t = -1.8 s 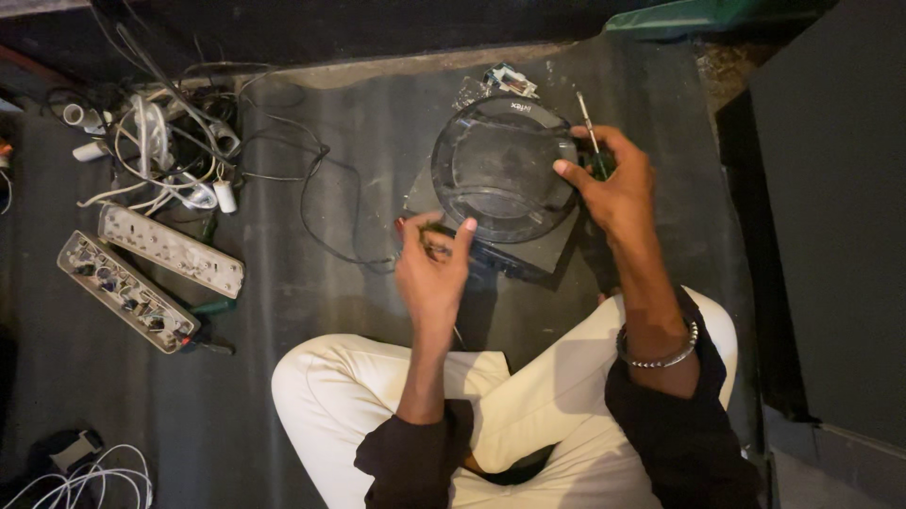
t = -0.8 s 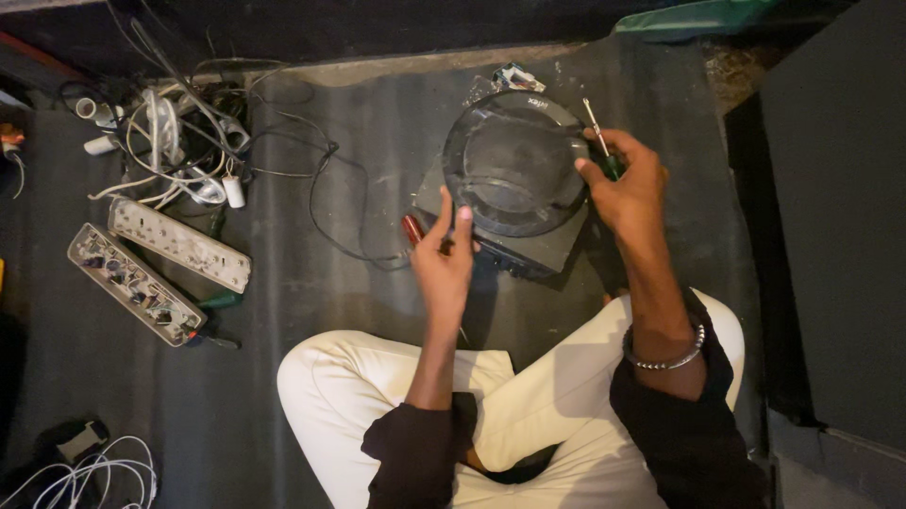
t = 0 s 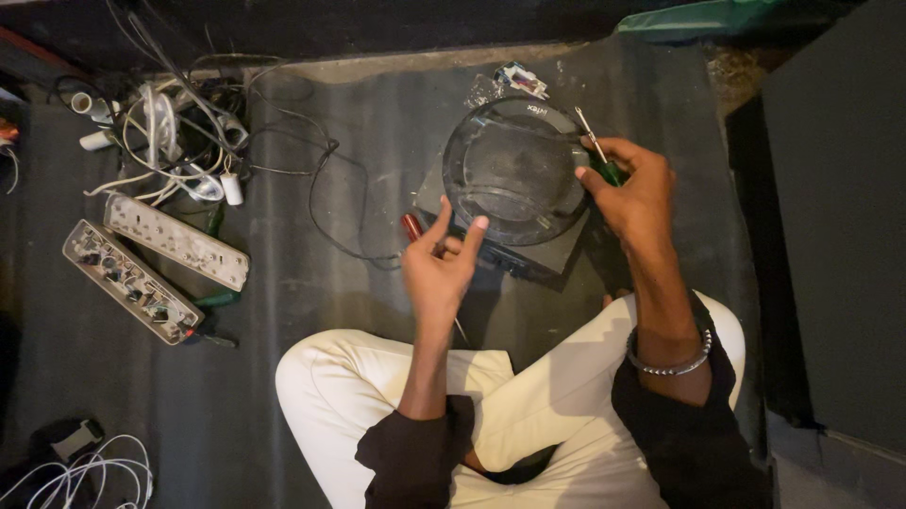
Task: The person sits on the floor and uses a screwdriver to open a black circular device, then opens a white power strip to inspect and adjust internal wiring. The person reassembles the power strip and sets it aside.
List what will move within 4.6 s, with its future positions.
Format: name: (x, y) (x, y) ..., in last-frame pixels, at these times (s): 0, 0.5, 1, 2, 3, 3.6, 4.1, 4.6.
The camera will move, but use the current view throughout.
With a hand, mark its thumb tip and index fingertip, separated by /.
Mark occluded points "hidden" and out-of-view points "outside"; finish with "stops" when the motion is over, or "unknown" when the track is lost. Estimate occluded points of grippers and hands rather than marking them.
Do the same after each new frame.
round black speaker grille cover: (517, 171) (515, 159) (517, 161) (520, 164) (517, 169) (521, 152) (507, 163) (503, 156)
green-handled screwdriver: (600, 153) (593, 148) (596, 152) (595, 150) (594, 149) (608, 139) (611, 127) (639, 122)
left hand: (482, 225)/(448, 200) (485, 213)/(444, 187) (488, 219)/(449, 191) (489, 218)/(449, 193) (486, 225)/(450, 202) (485, 212)/(449, 187) (455, 209)/(427, 186) (443, 216)/(439, 192)
right hand: (577, 172)/(588, 140) (577, 160)/(590, 130) (580, 166)/(592, 138) (584, 162)/(592, 139) (578, 162)/(587, 139) (584, 162)/(598, 130) (577, 155)/(579, 134) (595, 160)/(590, 102)

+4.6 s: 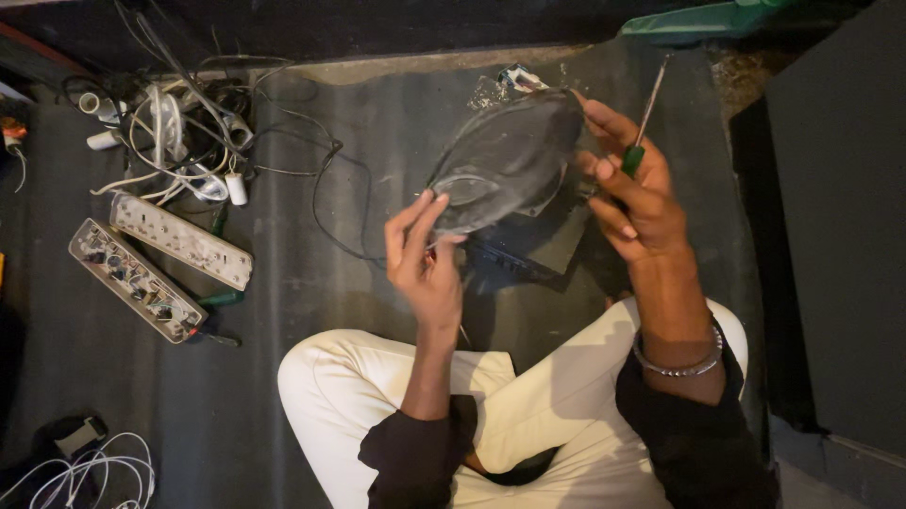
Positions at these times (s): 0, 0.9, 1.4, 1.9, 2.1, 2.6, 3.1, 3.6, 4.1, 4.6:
round black speaker grille cover: (505, 161) (486, 154) (491, 149) (552, 83) (573, 87) (562, 90) (542, 94) (535, 111) (527, 135) (519, 163)
green-handled screwdriver: (643, 127) (580, 146) (586, 141) (680, 129) (677, 129) (646, 145) (628, 165) (613, 178) (575, 193) (526, 232)
left hand: (445, 221)/(441, 197) (411, 213)/(439, 210) (432, 216)/(441, 201) (445, 216)/(433, 188) (458, 218)/(448, 195) (458, 222)/(448, 199) (451, 220)/(442, 196) (445, 216)/(440, 196) (449, 217)/(444, 197) (467, 218)/(446, 185)
right hand: (598, 166)/(593, 107) (550, 167)/(558, 137) (553, 166)/(562, 133) (616, 131)/(652, 98) (622, 123)/(645, 100) (606, 122)/(622, 107) (596, 128)/(599, 118) (588, 160)/(579, 140) (557, 192)/(555, 167) (536, 234)/(516, 217)

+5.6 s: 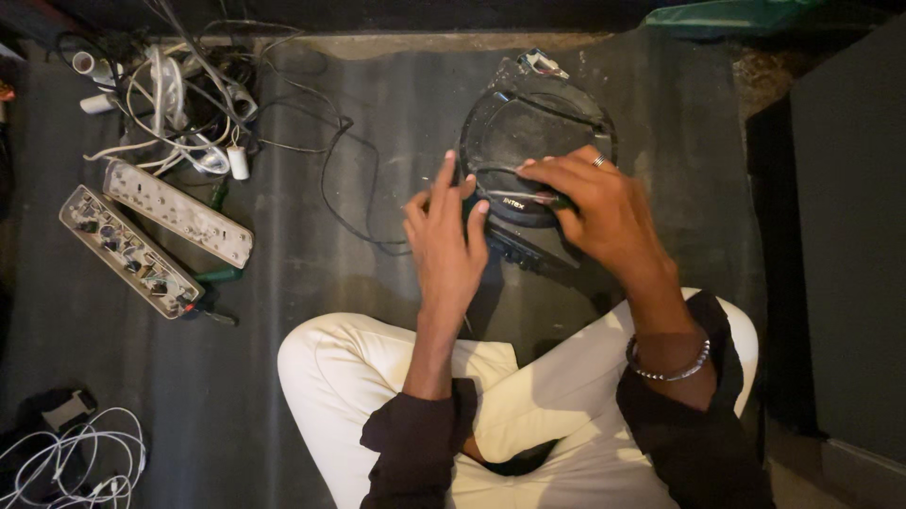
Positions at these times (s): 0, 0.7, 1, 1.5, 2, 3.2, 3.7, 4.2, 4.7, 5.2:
green-handled screwdriver: (535, 197) (552, 185) (552, 185) (616, 127) (596, 130) (595, 133) (647, 111) (670, 140) (645, 136) (676, 125)
left hand: (484, 206)/(474, 180) (535, 240)/(485, 168) (540, 240)/(481, 165) (527, 232)/(458, 183) (524, 222)/(471, 189) (581, 222)/(560, 95) (582, 220)/(566, 88) (579, 223)/(566, 91) (582, 220)/(568, 86) (582, 218)/(567, 83)
right hand: (562, 205)/(528, 169) (548, 199)/(529, 173) (546, 197)/(527, 169) (592, 134)/(606, 105) (570, 150)/(596, 103) (556, 162)/(603, 108) (641, 45)/(643, 92) (699, 85)/(673, 163) (636, 100)/(633, 166) (669, 86)/(655, 162)

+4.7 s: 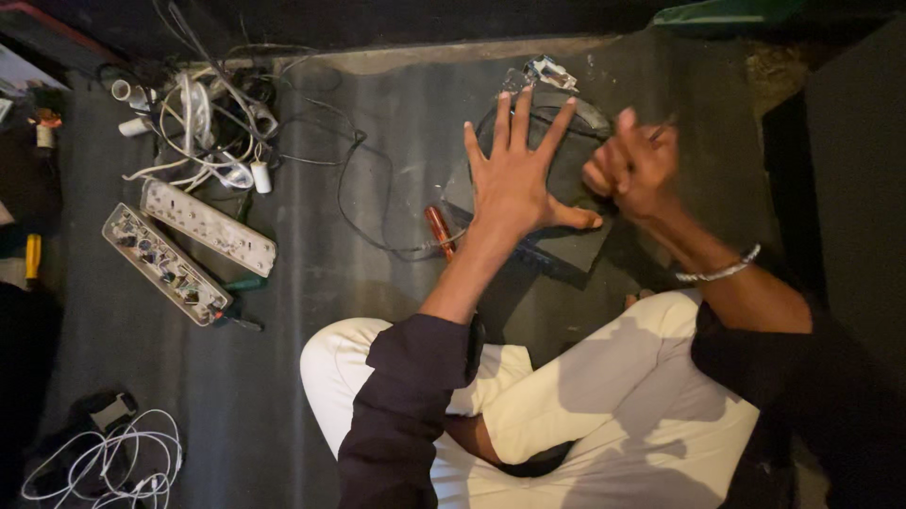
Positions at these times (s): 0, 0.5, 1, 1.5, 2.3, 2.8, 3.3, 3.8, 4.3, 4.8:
round black speaker grille cover: (544, 161) (544, 156) (535, 157) (543, 166) (552, 168) (552, 167) (538, 166) (555, 142) (545, 158) (544, 156)
green-handled screwdriver: (651, 144) (682, 132) (605, 118) (618, 117) (639, 117) (646, 115) (619, 108) (655, 112) (633, 147) (609, 153)
left hand: (593, 230)/(572, 100) (592, 228)/(570, 97) (593, 218)/(522, 101) (590, 239)/(515, 101) (512, 206)/(463, 178) (503, 217)/(466, 195) (477, 196)/(478, 176) (484, 147)/(461, 117) (479, 126)/(462, 99) (482, 132)/(470, 112)
right hand: (639, 110)/(642, 175) (672, 94)/(662, 169) (597, 116)/(595, 109) (599, 117)/(616, 118) (613, 123)/(624, 130) (614, 109)/(609, 115) (595, 103)/(595, 93) (634, 121)/(636, 130) (594, 167)/(639, 143) (579, 173)/(612, 131)

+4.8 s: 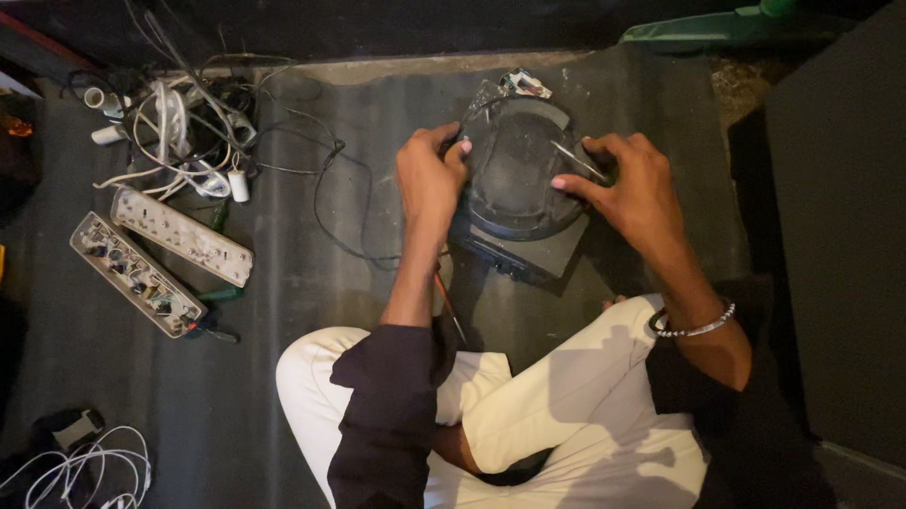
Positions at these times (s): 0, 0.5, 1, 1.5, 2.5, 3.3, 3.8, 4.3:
green-handled screwdriver: (586, 164) (595, 154) (594, 152) (598, 152) (594, 156) (594, 159) (616, 149) (623, 152)
left hand: (464, 143)/(452, 124) (468, 139)/(459, 118) (464, 135)/(459, 113) (461, 144)/(454, 124) (461, 144)/(456, 123) (487, 251)/(453, 134) (511, 286)/(407, 209) (496, 251)/(417, 209)
right hand: (558, 184)/(589, 143) (559, 198)/(593, 122) (557, 198)/(586, 131) (574, 189)/(587, 146) (565, 230)/(582, 138) (570, 228)/(584, 140) (570, 184)/(603, 124) (566, 182)/(605, 132)

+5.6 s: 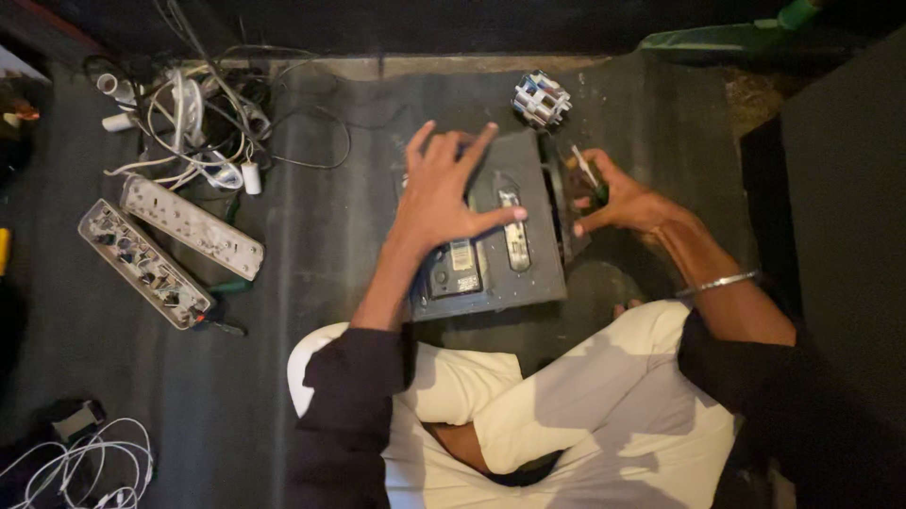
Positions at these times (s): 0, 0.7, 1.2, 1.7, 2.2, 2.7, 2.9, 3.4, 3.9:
round black speaker grille cover: (562, 206) (560, 227) (513, 208) (512, 219) stops
black speaker box: (484, 226) (479, 231) (443, 181) stops
green-handled screwdriver: (590, 175) (579, 187) (560, 186) (552, 205) (562, 218) (547, 220) (548, 217) stops
left hand: (525, 224)/(491, 128) (563, 289)/(548, 235) (482, 260)/(482, 206) (499, 277)/(480, 203) (496, 271)/(485, 198) (476, 287)/(486, 202) (479, 288)/(487, 202) (497, 276)/(488, 203) (499, 265)/(488, 204)
right hand: (576, 240)/(567, 170) (560, 206)/(559, 163) (517, 210)/(542, 162) (504, 244)/(541, 182) (516, 218)/(533, 193) (493, 260)/(534, 193) (492, 258)/(535, 192) (497, 259)/(534, 194) (524, 209)/(533, 194)

